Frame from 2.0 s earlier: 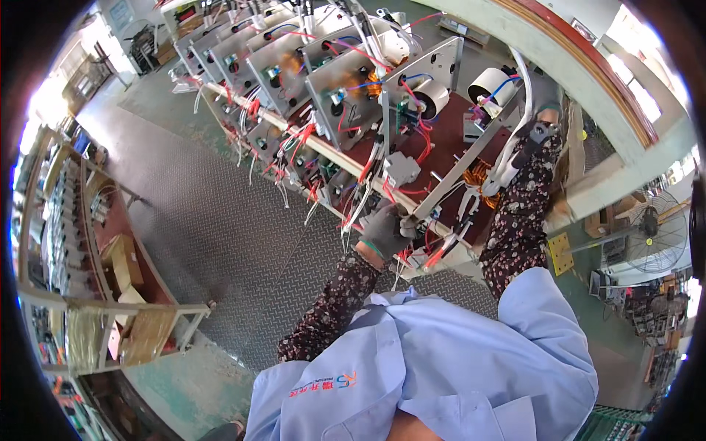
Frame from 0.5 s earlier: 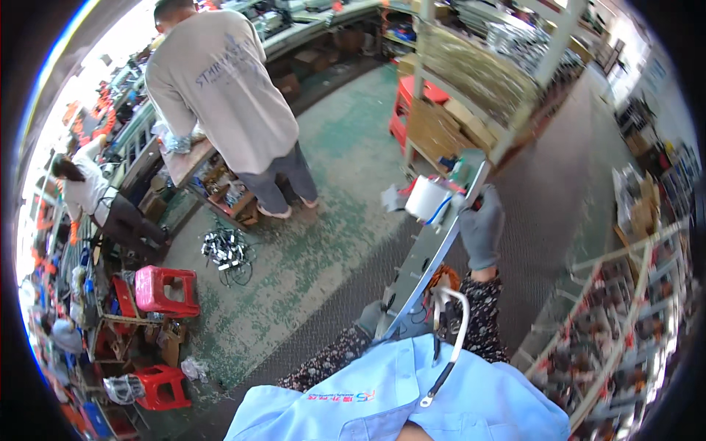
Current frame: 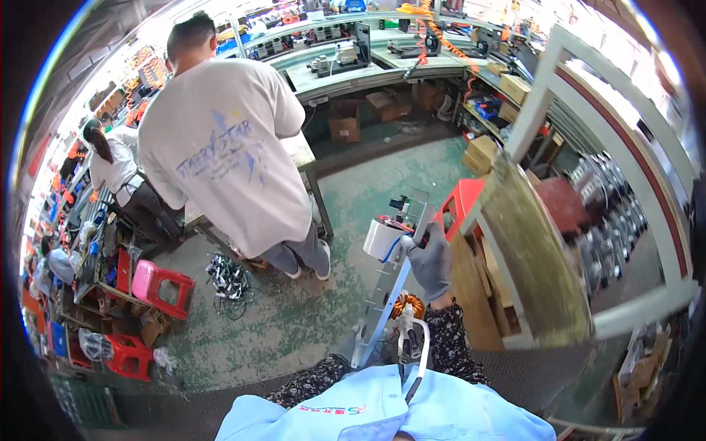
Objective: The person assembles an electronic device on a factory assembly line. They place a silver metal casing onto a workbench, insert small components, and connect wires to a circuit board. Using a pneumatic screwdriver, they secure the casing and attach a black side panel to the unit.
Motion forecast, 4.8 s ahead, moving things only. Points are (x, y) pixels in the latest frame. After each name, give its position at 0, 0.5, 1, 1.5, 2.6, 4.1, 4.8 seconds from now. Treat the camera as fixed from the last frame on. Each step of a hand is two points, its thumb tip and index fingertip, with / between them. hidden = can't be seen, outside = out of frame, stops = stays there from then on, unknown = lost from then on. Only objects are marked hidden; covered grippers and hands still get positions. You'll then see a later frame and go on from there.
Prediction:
silver metal plate with capacitor and circuit board: (392, 278) (412, 175) (363, 88) (316, 55) (330, 66) stops
left hand: (357, 326)/(373, 329) (374, 226)/(379, 230) (338, 129)/(341, 134) (280, 64)/(279, 65) (292, 69)/(293, 71) (355, 82)/(354, 81) (353, 83)/(352, 83)
right hand: (407, 240)/(420, 236) (429, 121)/(439, 119) (382, 61)/(388, 56) (344, 51)/(348, 50) (363, 66)/(373, 66) (358, 63)/(357, 66) (355, 69)/(356, 70)

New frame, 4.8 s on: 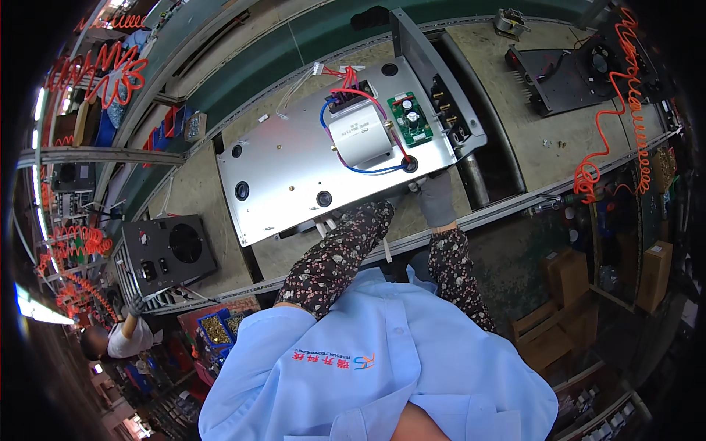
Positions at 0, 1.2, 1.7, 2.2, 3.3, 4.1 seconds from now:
left hand: (404, 167)/(403, 157) (416, 175)/(411, 164) (410, 176)/(408, 163) (408, 178)/(408, 165) (412, 174)/(409, 164) (428, 166)/(422, 159)
right hand: (414, 168)/(415, 158) (430, 168)/(430, 157) (422, 171)/(425, 158) (416, 176)/(412, 174) (421, 169)/(419, 159) (441, 150)/(430, 151)

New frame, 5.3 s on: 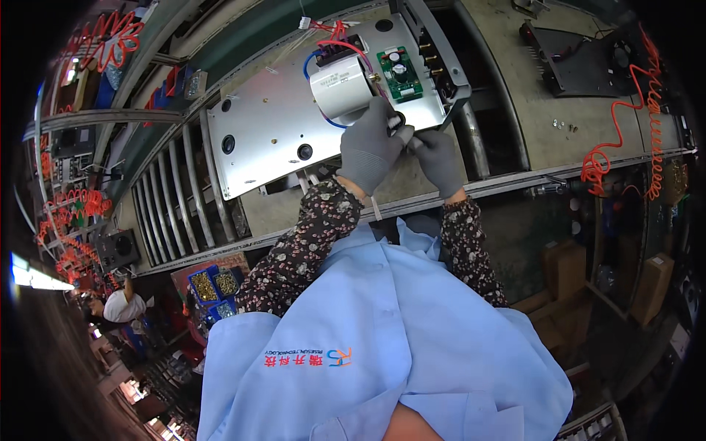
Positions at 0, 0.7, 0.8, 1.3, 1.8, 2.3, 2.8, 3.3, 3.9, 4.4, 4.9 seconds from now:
black cable with white connector: (395, 122) (368, 94) (361, 98) (361, 98) (361, 98) (361, 98) (361, 98) (361, 98) hidden hidden hidden
thin white wire with connector: hidden (315, 176) (315, 176) (364, 155) (378, 160) (416, 170) (351, 169) (350, 147) hidden hidden (338, 167)
left hand: (405, 129)/(389, 116) (372, 103)/(376, 72) (309, 97)/(312, 81) (360, 196)/(361, 185) (344, 192)/(361, 177) (345, 177)/(367, 172) (312, 205)/(318, 201) (337, 153)/(336, 135) (364, 114)/(361, 112) (287, 206)/(278, 193) (369, 220)/(369, 201)
right hand: (408, 140)/(406, 139) (337, 205)/(331, 202) (337, 185)/(330, 181) (365, 164)/(370, 161) (388, 167)/(386, 162) (459, 201)/(460, 182) (357, 174)/(355, 175) (352, 149)/(352, 135) (391, 129)/(392, 118) (392, 177)/(384, 170) (481, 250)/(481, 246)

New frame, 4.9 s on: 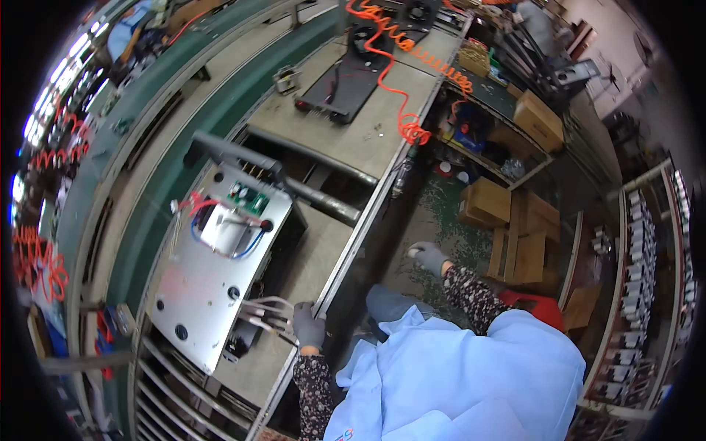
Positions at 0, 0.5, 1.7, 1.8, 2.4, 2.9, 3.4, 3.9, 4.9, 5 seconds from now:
handful of brass screws and silver nuts: hidden hidden hidden hidden (461, 69) (468, 74) (469, 75) (469, 71) (423, 101) (412, 116)
left hand: (323, 314)/(311, 303) (276, 312)/(261, 300) (465, 73)/(464, 71) (465, 73)/(465, 71) (459, 64)/(462, 65) (461, 63)/(468, 67) (460, 66)/(469, 67) (460, 61)/(468, 63) (424, 98)/(416, 90) (418, 118)/(406, 107)
right hand: (409, 254)/(407, 253) (479, 132)/(478, 132) (480, 90)/(480, 91) (480, 89)/(480, 91) (488, 86)/(485, 83) (473, 73)/(470, 69) (475, 74)/(475, 70) (486, 90)/(487, 85) (424, 91)/(422, 84) (416, 106)/(414, 99)

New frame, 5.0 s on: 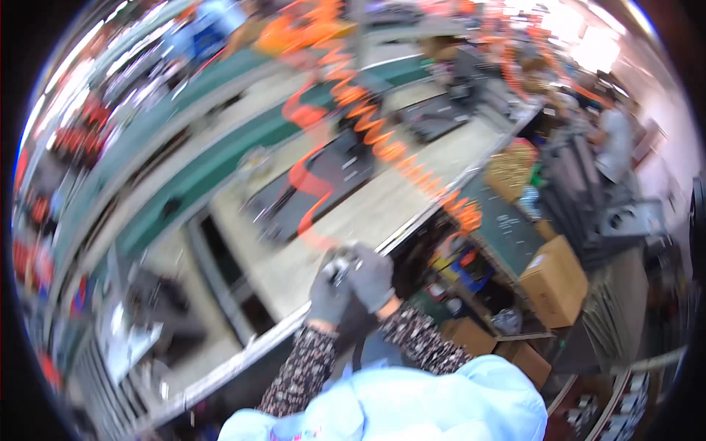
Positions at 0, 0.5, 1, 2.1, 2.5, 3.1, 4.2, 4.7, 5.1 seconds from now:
silver metal plate with capacitor and circuit board: (121, 347) (121, 347) (121, 347) (138, 328) (131, 329) stops
handful of brass screws and silver nuts: (336, 271) (219, 386) (131, 388) hidden hidden hidden hidden hidden hidden
small brass screw: hidden hidden (152, 341) (130, 336) (134, 338) stops
left hand: (342, 276)/(338, 255) (208, 384)/(205, 368) (118, 376)/(125, 368) (114, 335)/(121, 332) stops
right hand: (339, 264)/(345, 251) (197, 377)/(195, 370) (164, 343)/(162, 335) (140, 335)/(140, 330) (142, 336)/(143, 333) (147, 338)/(144, 334) (149, 337)/(149, 334) (145, 338)/(147, 334) (149, 345)/(149, 340)

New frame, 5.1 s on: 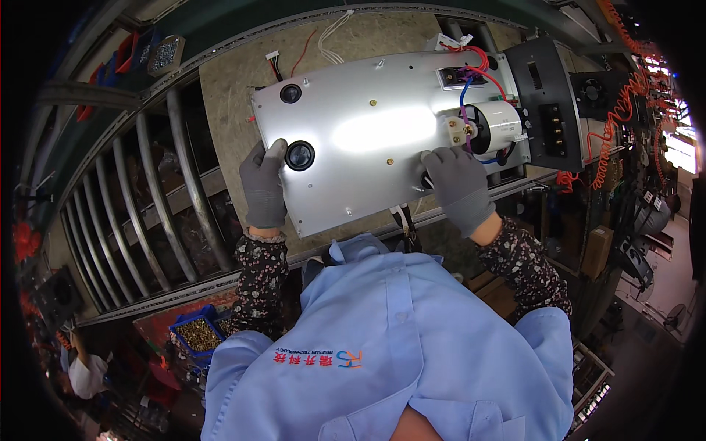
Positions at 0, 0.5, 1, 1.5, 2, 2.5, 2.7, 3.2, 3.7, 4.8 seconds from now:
handful of brass screws and silver nuts: hidden (261, 195) (392, 216) (410, 198) (432, 157) (423, 156) (416, 150) hidden hidden hidden
small brass screw: hidden hidden hidden hidden hidden hidden (450, 142) hidden hidden (424, 83)
left hand: (281, 144)/(287, 137) (243, 172)/(261, 149) (402, 208)/(406, 174) (418, 175)/(429, 175) (425, 125)/(453, 128) (426, 128)/(452, 131) (415, 111)/(439, 127) (403, 75)/(399, 85) (438, 85)/(432, 94) (409, 102)/(410, 106)
right hand: (433, 169)/(432, 160) (404, 178)/(411, 165) (403, 213)/(402, 204) (444, 201)/(443, 189) (460, 162)/(460, 144) (447, 164)/(446, 150) (465, 155)/(460, 139) (474, 96)/(469, 81) (499, 65)/(497, 59) (433, 84)/(429, 75)

